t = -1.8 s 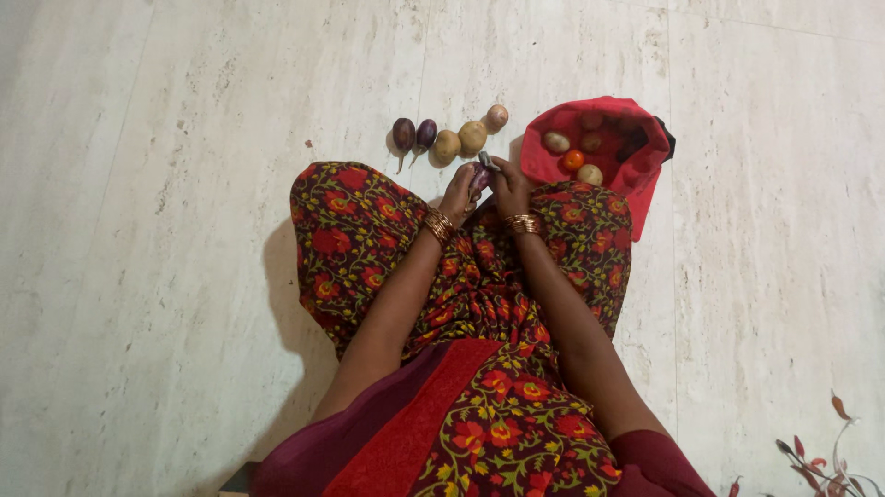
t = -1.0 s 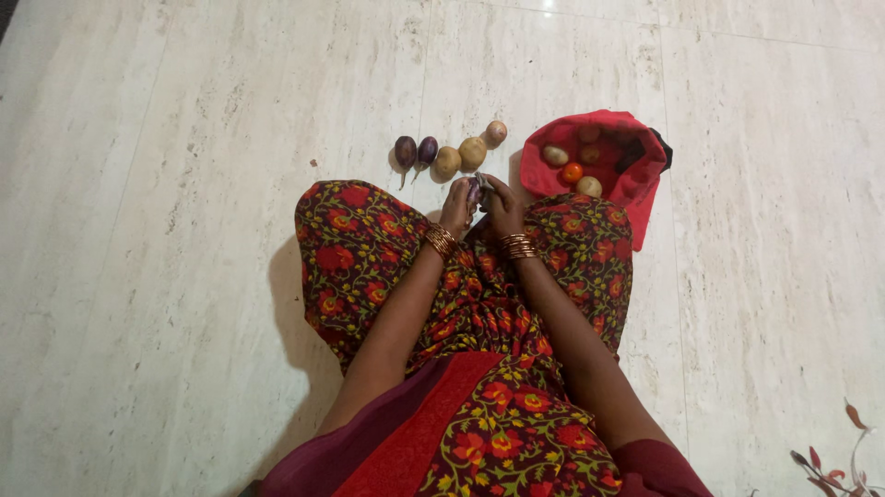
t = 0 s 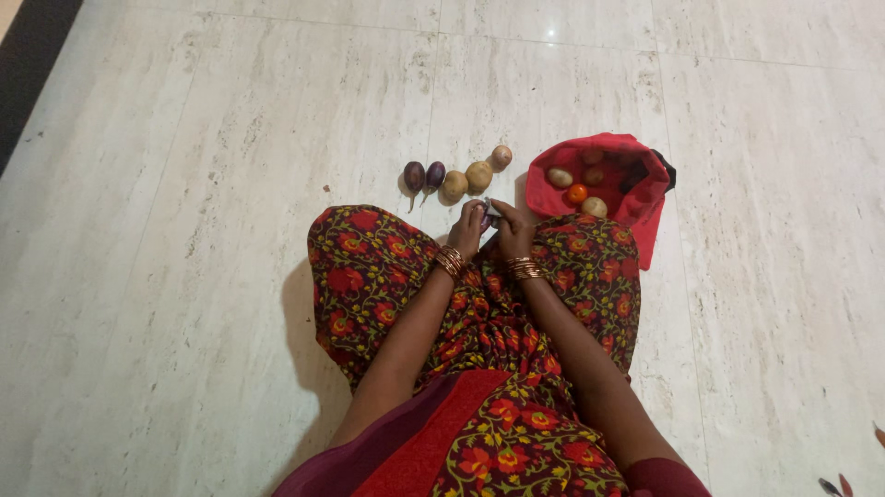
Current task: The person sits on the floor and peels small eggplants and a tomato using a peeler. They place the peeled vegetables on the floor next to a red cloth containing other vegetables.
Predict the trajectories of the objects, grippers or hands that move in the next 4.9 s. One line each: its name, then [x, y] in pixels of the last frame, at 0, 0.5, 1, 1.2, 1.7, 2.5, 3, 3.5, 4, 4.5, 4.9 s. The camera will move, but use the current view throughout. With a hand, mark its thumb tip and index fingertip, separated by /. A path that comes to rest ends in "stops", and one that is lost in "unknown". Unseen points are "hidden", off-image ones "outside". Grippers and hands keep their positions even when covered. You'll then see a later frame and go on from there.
small purple eggplant: [483, 218] [470, 205] [483, 221] [466, 226] [472, 217] [470, 214] [447, 202] [476, 211] [454, 197] [462, 223] [463, 223]
small silver peeler: [491, 208] [470, 212] [483, 207] [466, 210] [472, 199] [472, 202] [450, 210] [482, 197] [455, 203] stops
left hand: [480, 208]/[481, 203] [459, 201]/[467, 197] [474, 206]/[482, 203] [451, 198]/[465, 198] [459, 202]/[474, 215] [458, 194]/[472, 207] [429, 196]/[446, 194] [478, 204]/[479, 203] [440, 195]/[459, 194] [448, 197]/[465, 195] [448, 197]/[466, 200]
right hand: [504, 217]/[494, 200] [479, 239]/[470, 212] [497, 217]/[490, 198] [482, 226]/[470, 205] [488, 209]/[478, 188] [488, 213]/[479, 195] [464, 231]/[451, 214] [492, 211]/[487, 191] [466, 219]/[455, 202] [474, 226]/[459, 206] [477, 222]/[464, 202]

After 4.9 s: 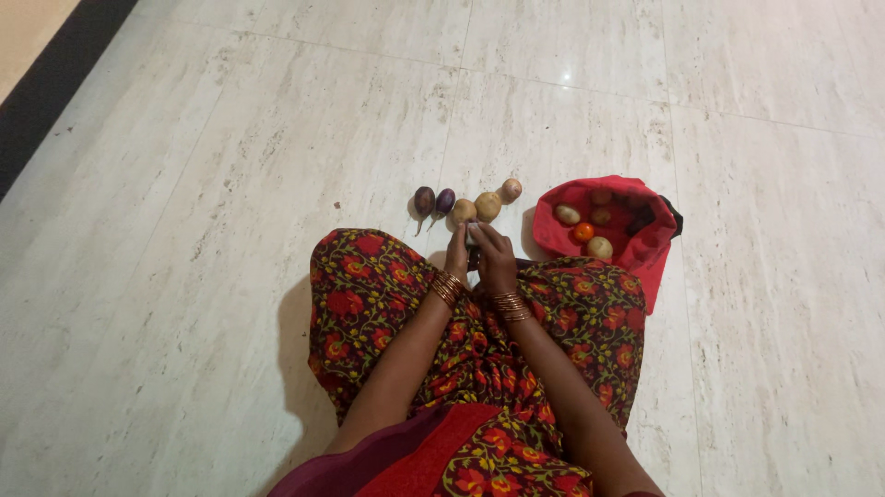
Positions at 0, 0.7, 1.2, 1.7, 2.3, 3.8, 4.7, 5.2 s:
small purple eggplant: [472, 248] [459, 227] [480, 247] [479, 245] [455, 226] [473, 239] [466, 237] [480, 249]
small silver peeler: [472, 231] [459, 236] [481, 227] [481, 230] [457, 236] [478, 241] [465, 253] [483, 237]
left hand: [459, 222]/[476, 227] [445, 224]/[467, 226] [470, 225]/[484, 229] [470, 226]/[482, 239] [442, 219]/[462, 223] [463, 226]/[477, 233] [452, 226]/[468, 231] [473, 233]/[479, 254]
right hand: [485, 248]/[475, 228] [473, 255]/[462, 236] [491, 247]/[482, 225] [495, 247]/[486, 227] [470, 259]/[459, 241] [492, 262]/[480, 242] [474, 273]/[465, 254] [495, 251]/[491, 232]

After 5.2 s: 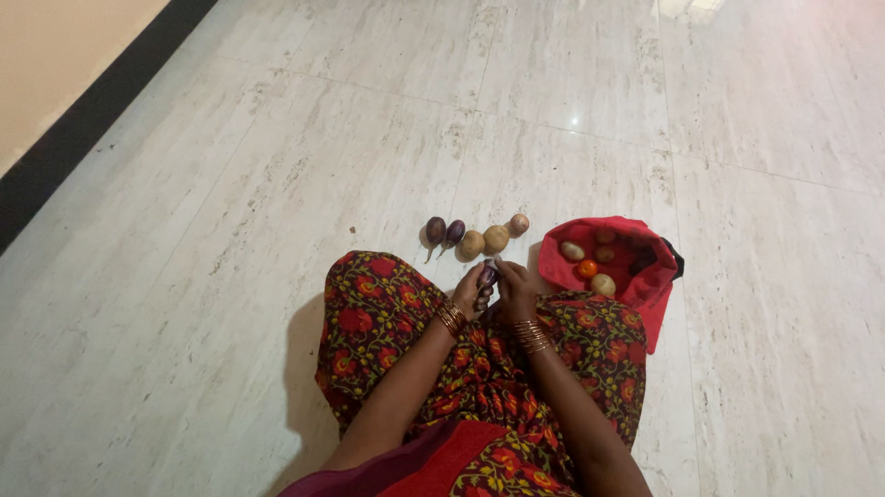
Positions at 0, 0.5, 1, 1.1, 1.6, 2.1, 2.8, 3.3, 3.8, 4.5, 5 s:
small purple eggplant: [487, 276] [487, 288] [491, 274] [497, 272] [496, 259] [494, 264] [492, 272] [483, 256] [502, 273] [499, 279] [482, 266]
small silver peeler: [491, 264] [488, 271] [499, 259] [508, 262] [492, 268] [502, 261] [499, 259] [482, 269] [509, 259] [508, 265] [485, 272]
left hand: [481, 260]/[486, 280] [484, 264]/[491, 287] [485, 259]/[489, 281] [489, 258]/[491, 280] [488, 249]/[496, 267] [486, 249]/[489, 271] [488, 254]/[492, 275] [471, 243]/[486, 247] [495, 261]/[503, 266] [495, 264]/[503, 269] [472, 253]/[484, 255]
right hand: [502, 278]/[498, 259] [503, 289]/[492, 272] [507, 288]/[503, 259] [511, 279]/[508, 254] [504, 282]/[500, 264] [505, 282]/[507, 256] [511, 267]/[506, 250] [491, 285]/[483, 269] [517, 273]/[514, 252] [517, 276]/[513, 256] [491, 290]/[486, 272]

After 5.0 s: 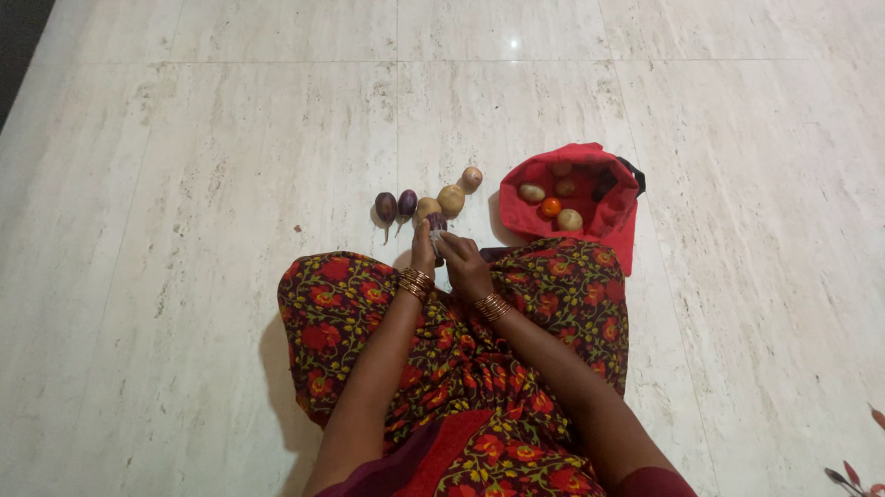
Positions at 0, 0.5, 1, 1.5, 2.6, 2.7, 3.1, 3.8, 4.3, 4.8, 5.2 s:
small purple eggplant: [437, 226] [459, 240] [447, 243] [442, 222] [432, 220] [441, 221] [448, 233] [455, 235] [442, 245] [456, 240] [433, 227]
small silver peeler: [437, 239] [462, 223] [443, 231] [439, 229] [428, 235] [434, 233] [449, 221] [458, 217] [436, 232] [451, 226] [430, 238]
left hand: [422, 216]/[436, 214] [450, 228]/[461, 230] [433, 221]/[447, 221] [430, 219]/[446, 218] [416, 219]/[431, 216] [426, 219]/[442, 221] [436, 218]/[451, 225] [443, 223]/[455, 220] [427, 215]/[440, 217] [448, 225]/[458, 224] [418, 220]/[428, 217]
right hand: [449, 255]/[437, 239] [475, 234]/[466, 214] [459, 248]/[447, 230] [457, 244]/[443, 226] [441, 254]/[428, 238] [449, 245]/[435, 230] [466, 233]/[454, 213] [472, 231]/[463, 211] [452, 245]/[439, 227] [468, 236]/[457, 218] [446, 254]/[432, 238]

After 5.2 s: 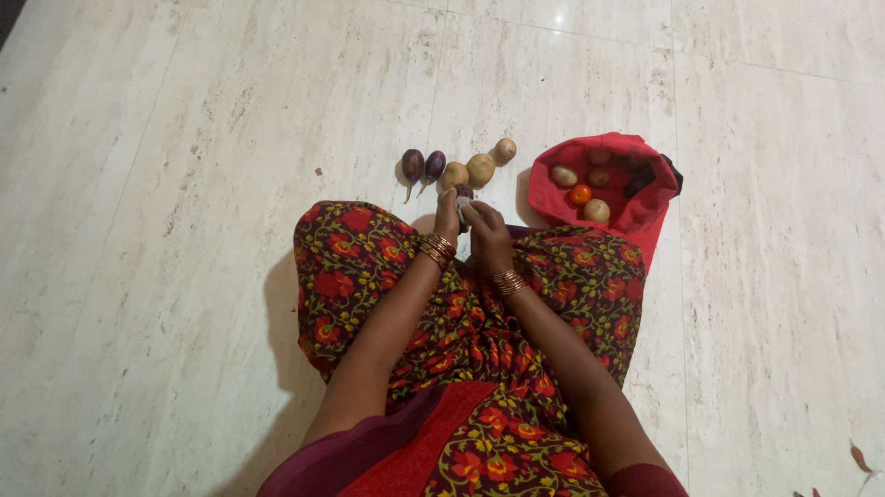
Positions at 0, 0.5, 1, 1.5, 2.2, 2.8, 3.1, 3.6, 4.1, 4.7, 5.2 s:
small purple eggplant: [463, 196] [488, 215] [461, 197] [488, 213] [474, 215] [463, 197] [475, 199] [478, 214] [482, 218] [467, 201] [481, 214]
small silver peeler: [463, 206] [494, 197] [460, 209] [497, 196] [478, 201] [463, 211] [476, 208] [481, 203] [489, 203] [467, 211] [486, 199]
left hand: [451, 185]/[460, 184] [479, 203]/[486, 202] [447, 185]/[460, 186] [480, 197]/[489, 199] [466, 192]/[479, 207] [448, 183]/[461, 187] [462, 190]/[478, 198] [468, 192]/[481, 202] [479, 198]/[486, 208] [452, 188]/[467, 196] [474, 193]/[483, 210]
right hand: [476, 226]/[466, 206] [505, 213]/[498, 192] [473, 229]/[462, 209] [507, 212]/[500, 192] [493, 220]/[486, 198] [475, 232]/[464, 213] [490, 225]/[481, 206] [493, 222]/[490, 200] [500, 218]/[496, 199] [477, 229]/[470, 210] [498, 214]/[493, 197]

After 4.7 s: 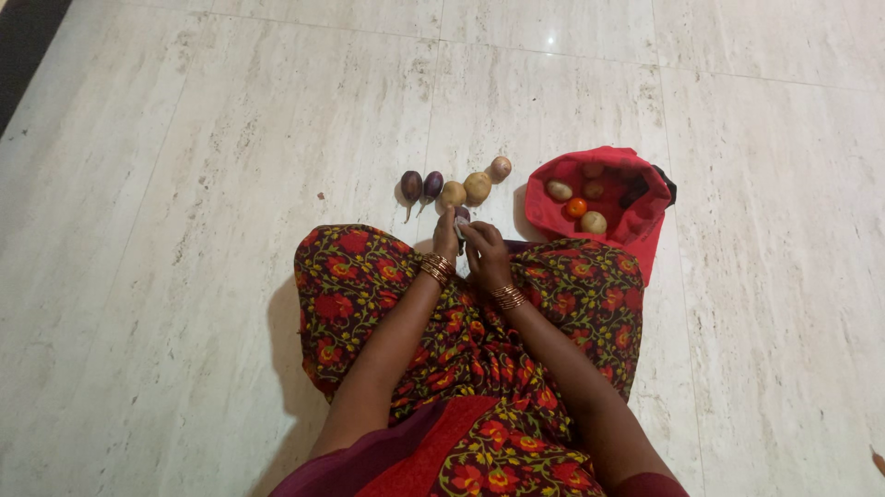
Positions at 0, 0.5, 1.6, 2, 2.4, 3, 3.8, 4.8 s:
small purple eggplant: [462, 218] [476, 230] [454, 216] [485, 228] [461, 219] [475, 231] [475, 231] [468, 216]
small silver peeler: [460, 226] [479, 215] [455, 228] [489, 215] [458, 231] [477, 220] [476, 219] [467, 223]
left hand: [447, 206]/[462, 212] [467, 210]/[478, 226] [437, 202]/[452, 205] [480, 214]/[485, 227] [449, 202]/[462, 210] [468, 210]/[478, 221] [467, 208]/[479, 212] [454, 204]/[469, 206]
right hand: [470, 244]/[463, 225] [491, 229]/[486, 212] [467, 248]/[457, 230] [496, 229]/[492, 211] [470, 249]/[461, 228] [491, 235]/[485, 213] [489, 234]/[482, 214] [478, 242]/[471, 224]

